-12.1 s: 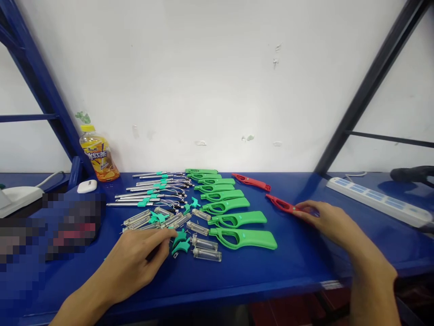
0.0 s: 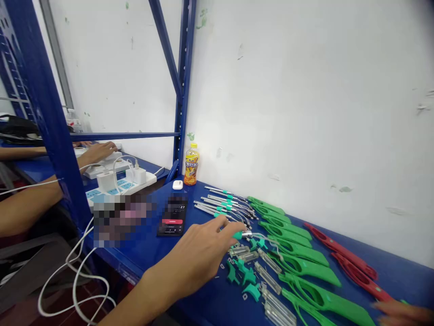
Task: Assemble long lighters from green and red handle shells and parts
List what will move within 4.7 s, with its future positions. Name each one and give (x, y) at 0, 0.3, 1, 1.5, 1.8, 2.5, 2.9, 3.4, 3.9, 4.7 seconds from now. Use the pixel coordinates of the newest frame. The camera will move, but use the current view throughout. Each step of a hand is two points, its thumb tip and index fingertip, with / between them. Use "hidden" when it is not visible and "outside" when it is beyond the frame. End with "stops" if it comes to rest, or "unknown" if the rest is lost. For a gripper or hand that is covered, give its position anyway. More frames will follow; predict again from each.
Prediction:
green lighter handle shell: (309, 312) (309, 312) outside outside outside outside outside hidden hidden hidden
metal nozzle tube with wires: (237, 235) (241, 249) (262, 265) (257, 245) (266, 260) (271, 277) (272, 277) (274, 277) (275, 277) (277, 270)
left hand: (230, 238)/(244, 231) (229, 247)/(251, 244) (253, 263)/(275, 264) (257, 248)/(261, 245) (263, 262)/(273, 259) (263, 277)/(285, 280) (262, 275)/(290, 282) (261, 272)/(291, 281) (262, 274)/(289, 280) (246, 264)/(292, 275)

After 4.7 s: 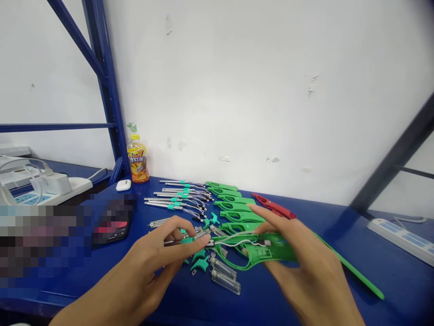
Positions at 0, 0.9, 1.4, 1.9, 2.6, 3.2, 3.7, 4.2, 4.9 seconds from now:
green lighter handle shell: (255, 251) (257, 255) (262, 256) (253, 257) (247, 254) (240, 250) (239, 254) (225, 308) (225, 307)
metal nozzle tube with wires: (203, 242) (208, 245) (209, 246) (203, 248) (194, 244) (189, 238) (189, 241) (179, 293) (181, 292)
left hand: (180, 246)/(217, 241) (190, 246)/(209, 251) (180, 245)/(218, 248) (181, 253)/(205, 247) (178, 246)/(201, 245) (175, 239)/(197, 241) (185, 243)/(200, 246) (177, 292)/(189, 301) (182, 296)/(191, 296)
right hand: (274, 246)/(252, 207) (277, 248)/(249, 215) (277, 248)/(253, 221) (269, 251)/(244, 224) (258, 247)/(256, 241) (248, 252)/(247, 242) (247, 260)/(251, 248) (235, 312)/(233, 299) (237, 304)/(234, 298)

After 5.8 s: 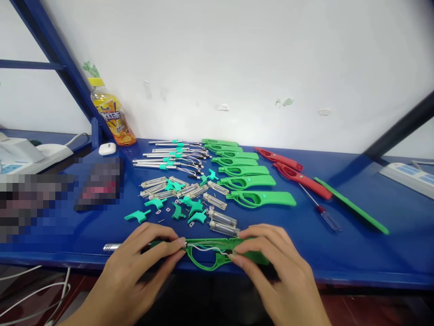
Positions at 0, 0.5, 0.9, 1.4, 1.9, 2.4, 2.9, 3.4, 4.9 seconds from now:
left hand: (176, 248)/(186, 246) (177, 247)/(187, 246) (176, 248)/(187, 246) (176, 246)/(187, 246) (176, 245)/(186, 246) (169, 247)/(187, 244) (159, 247)/(186, 244) (153, 250)/(185, 244) (169, 253)/(181, 243)
right hand: (238, 251)/(237, 255) (236, 251)/(229, 245) (235, 252)/(228, 255) (232, 253)/(229, 255) (232, 251)/(233, 255) (231, 254)/(231, 258) (230, 252)/(231, 257) (231, 252)/(231, 258) (236, 256)/(234, 261)

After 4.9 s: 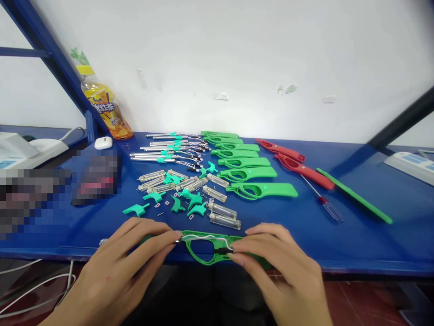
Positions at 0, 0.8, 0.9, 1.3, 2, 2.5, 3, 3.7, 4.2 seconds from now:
teal plastic trigger: (198, 209) (198, 209) (198, 209) (198, 209) (198, 209) (198, 209) (196, 209) (210, 247) (211, 244)
left hand: (168, 246)/(180, 236) (165, 240)/(188, 228) (163, 240)/(187, 231) (161, 242)/(189, 233) (156, 247)/(193, 238) (188, 207)/(188, 209) (184, 203)/(186, 210) (197, 234)/(199, 250) (198, 230)/(199, 245)

